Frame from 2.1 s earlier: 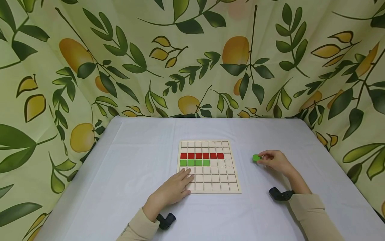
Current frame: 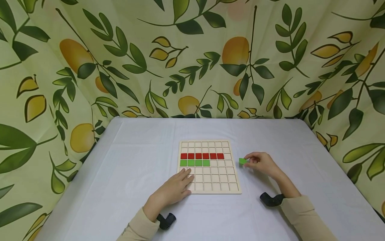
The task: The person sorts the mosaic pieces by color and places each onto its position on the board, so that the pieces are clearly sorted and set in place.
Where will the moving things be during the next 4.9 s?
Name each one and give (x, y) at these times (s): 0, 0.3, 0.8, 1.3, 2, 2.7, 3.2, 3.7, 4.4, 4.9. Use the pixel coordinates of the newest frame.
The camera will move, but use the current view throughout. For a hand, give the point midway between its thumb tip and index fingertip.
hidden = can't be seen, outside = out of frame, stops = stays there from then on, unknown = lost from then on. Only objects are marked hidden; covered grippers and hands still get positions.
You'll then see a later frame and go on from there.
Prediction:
green square mosaic tile: (242, 161) (241, 161) (238, 161) (235, 161) (230, 163) (226, 164) (223, 165) (220, 164) (216, 163) (214, 162)
right hand: (248, 164) (245, 163) (243, 164) (239, 164) (235, 165) (230, 167) (227, 168) (224, 167) (220, 166) (218, 164)

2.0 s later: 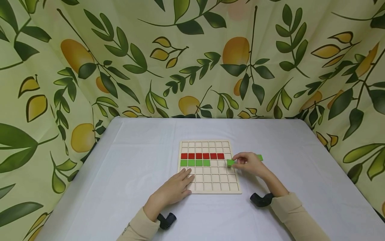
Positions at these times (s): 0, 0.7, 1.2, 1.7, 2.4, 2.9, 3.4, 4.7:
green square mosaic tile: (230, 163) (226, 164) (223, 165) (220, 164) (217, 163) stops
right hand: (235, 165) (230, 167) (228, 168) (224, 167) (220, 166) stops

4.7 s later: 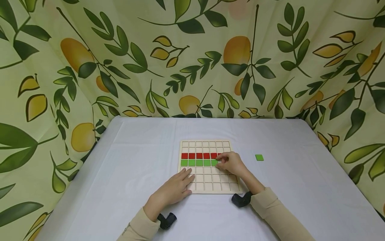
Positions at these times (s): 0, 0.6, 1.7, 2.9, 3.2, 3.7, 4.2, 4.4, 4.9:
right hand: (219, 164) (224, 163) (234, 158) (249, 153) (253, 152) (258, 151) (261, 151) (262, 152) (263, 156)

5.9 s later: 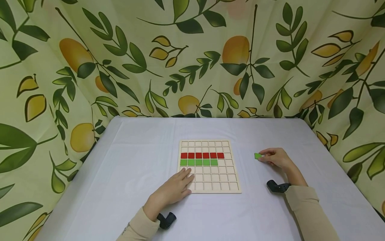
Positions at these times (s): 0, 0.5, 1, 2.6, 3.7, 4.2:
green square mosaic tile: (258, 156) (258, 155) (256, 155) (250, 156) (243, 158) (240, 159)
right hand: (263, 158) (263, 157) (261, 157) (254, 158) (247, 160) (244, 161)

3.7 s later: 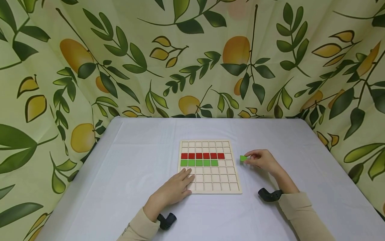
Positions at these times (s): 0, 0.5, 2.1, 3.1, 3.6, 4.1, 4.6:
green square mosaic tile: (244, 158) (240, 159) (230, 163) (225, 163) (223, 164) stops
right hand: (247, 160) (245, 161) (235, 165) (229, 166) (226, 166) stops

